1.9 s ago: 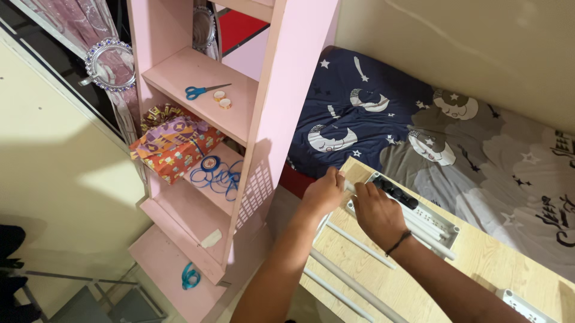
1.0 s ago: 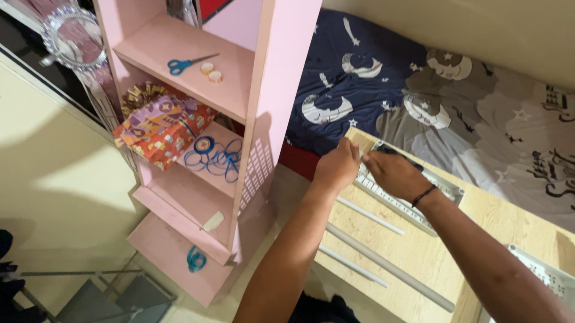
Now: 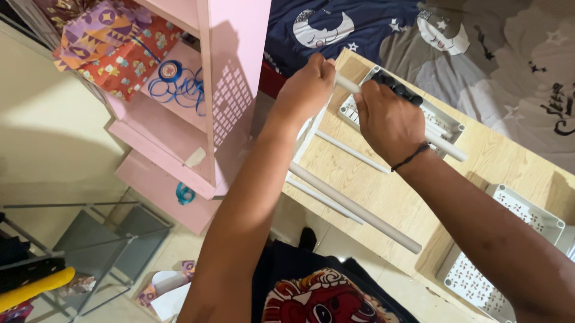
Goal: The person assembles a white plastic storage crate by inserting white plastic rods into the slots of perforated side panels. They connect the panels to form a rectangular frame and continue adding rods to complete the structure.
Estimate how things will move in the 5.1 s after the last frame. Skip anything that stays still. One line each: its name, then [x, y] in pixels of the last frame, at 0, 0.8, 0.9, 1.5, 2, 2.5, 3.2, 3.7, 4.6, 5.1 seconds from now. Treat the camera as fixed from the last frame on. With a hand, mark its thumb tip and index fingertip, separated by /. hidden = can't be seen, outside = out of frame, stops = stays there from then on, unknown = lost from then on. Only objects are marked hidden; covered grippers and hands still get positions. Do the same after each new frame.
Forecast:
white plastic rod: [399, 118] [388, 113] [388, 113] [394, 117] [390, 119] [393, 119] [393, 123] [389, 122] [397, 125] [394, 121]
right hand: [356, 96]/[368, 101] [352, 93]/[364, 102] [353, 94]/[366, 99] [362, 101]/[373, 104] [359, 97]/[369, 102] [343, 91]/[359, 99] [341, 89]/[351, 86] [336, 84]/[347, 87] [336, 102]/[348, 82] [337, 81]/[348, 96]

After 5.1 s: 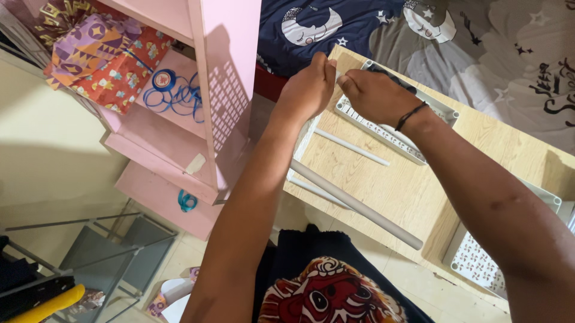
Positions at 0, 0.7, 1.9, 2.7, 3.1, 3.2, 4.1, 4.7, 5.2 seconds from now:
white plastic rod: [400, 114] [400, 121] [393, 114] [392, 112] [385, 113] [386, 111] [386, 111] [392, 111] [389, 115]
left hand: [333, 60]/[323, 70] [333, 60]/[325, 70] [325, 55]/[319, 58] [319, 61]/[313, 52] [320, 65]/[316, 59] [320, 65]/[316, 55] [323, 62]/[317, 53] [322, 60]/[317, 59] [325, 61]/[319, 66]
right hand: [341, 77]/[352, 91] [363, 104]/[372, 101] [370, 102]/[379, 104] [353, 97]/[365, 96] [350, 89]/[363, 105] [354, 89]/[366, 111] [347, 82]/[357, 103] [337, 86]/[350, 90] [331, 79]/[340, 91]

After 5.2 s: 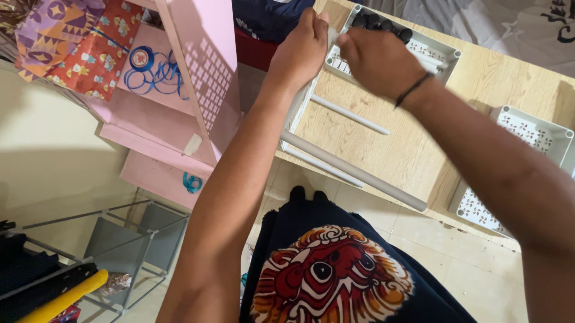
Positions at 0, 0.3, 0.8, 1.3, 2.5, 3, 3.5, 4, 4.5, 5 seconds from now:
white perforated tray with attached rods: [299, 103] [298, 103] [300, 104] [295, 121] [306, 105] [315, 93] [318, 88] [324, 89] [317, 83] [331, 82]
white plastic rod: [400, 70] [401, 72] [401, 71] [404, 85] [416, 87] [420, 71] [417, 63] [417, 66] [391, 61] [405, 60]
left hand: [323, 15]/[317, 22] [321, 16]/[315, 20] [319, 23]/[317, 32] [329, 46]/[324, 46] [363, 51]/[336, 30] [360, 31]/[341, 22] [359, 25]/[343, 16] [363, 29]/[346, 15] [340, 34]/[309, 10] [335, 52]/[300, 22]
right hand: [332, 35]/[343, 49] [339, 49]/[350, 44] [343, 40]/[344, 64] [344, 59]/[344, 34] [448, 156]/[472, 135] [362, 199]/[367, 179] [372, 188]/[370, 178] [379, 189]/[379, 179] [428, 222]/[444, 206] [427, 216]/[432, 209]

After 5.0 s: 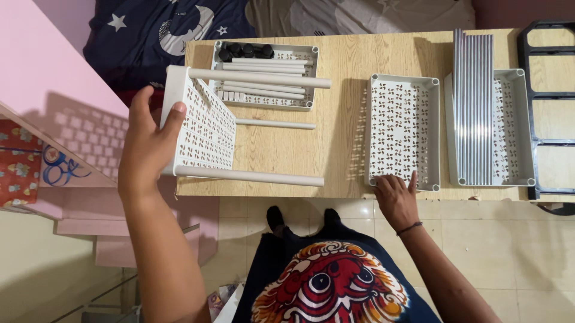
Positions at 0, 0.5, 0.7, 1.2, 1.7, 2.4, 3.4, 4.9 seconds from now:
white perforated tray with attached rods: [202, 126] [188, 119] [188, 119] [193, 118] [194, 120] [195, 121] [203, 125] [183, 113]
white perforated tray: [403, 133] [405, 149] [399, 149] [370, 135] [347, 127] [336, 116] [327, 118] [333, 116]
left hand: [180, 107]/[148, 93] [246, 168]/[231, 135] [273, 177]/[262, 144] [294, 170]/[283, 166] [298, 167]/[278, 167] [302, 170]/[281, 169] [315, 185]/[301, 173] [297, 84]/[294, 64]
right hand: [375, 188]/[376, 180] [376, 206]/[389, 192] [373, 201]/[394, 193] [374, 192]/[387, 178] [354, 189]/[366, 174] [336, 174]/[350, 141] [333, 178]/[346, 138] [358, 67]/[363, 40]

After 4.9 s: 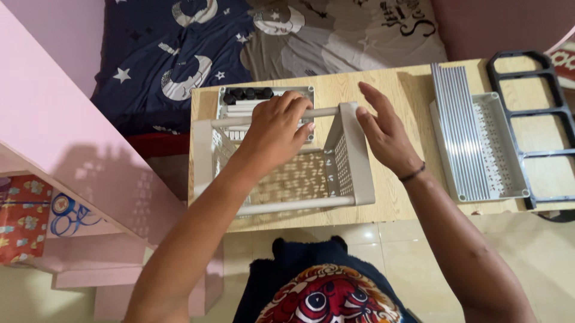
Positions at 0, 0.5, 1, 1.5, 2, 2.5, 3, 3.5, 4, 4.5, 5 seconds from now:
white perforated tray with attached rods: [211, 161] [215, 154] [213, 155] [215, 158] [220, 175] [257, 193] [282, 198] [293, 195] [297, 196] [289, 183] [286, 183]
white plastic rod: [274, 118] [276, 113] [275, 116] [277, 116] [290, 140] [324, 232] [354, 256] [363, 253] [364, 255] [363, 262] [360, 265]
white perforated tray: [349, 154] [352, 153] [350, 156] [352, 155] [362, 182] [382, 182] [403, 180] [411, 179] [417, 183] [410, 189] [409, 192]
left hand: [311, 128]/[307, 112] [319, 110]/[308, 109] [327, 111]/[309, 117] [329, 110]/[307, 117] [349, 144]/[330, 145] [382, 241]/[362, 231] [407, 261]/[388, 252] [410, 258]/[397, 246] [398, 228]/[390, 225] [360, 132]/[347, 124] [356, 132]/[345, 133]
right hand: [362, 111]/[362, 88] [352, 98]/[337, 104] [350, 101]/[336, 107] [352, 99]/[336, 104] [356, 152]/[357, 129] [387, 237]/[393, 203] [402, 253]/[411, 225] [405, 252]/[415, 227] [431, 219]/[434, 193] [397, 134]/[393, 116] [401, 131]/[394, 118]

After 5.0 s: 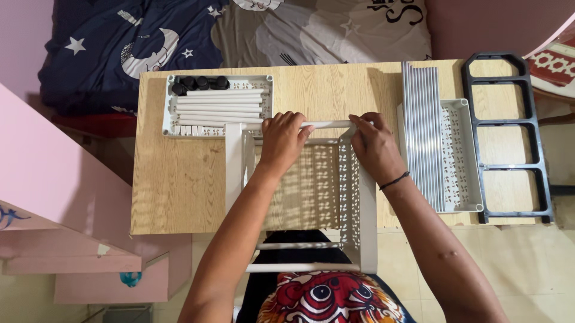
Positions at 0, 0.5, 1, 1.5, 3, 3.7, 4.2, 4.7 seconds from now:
white perforated tray with attached rods: [237, 178] [238, 177] [237, 176] [237, 177] [238, 195] stops
left hand: [314, 128]/[303, 128] [316, 129]/[305, 127] [318, 131]/[306, 129] [319, 129]/[305, 130] [334, 130]/[321, 127] [343, 128]/[333, 121] [343, 128]/[332, 125] [346, 126]/[336, 121]
right hand: [358, 131]/[353, 116] [354, 135]/[359, 106] [349, 143]/[361, 116] [352, 150]/[359, 119] [351, 146]/[360, 121] stops

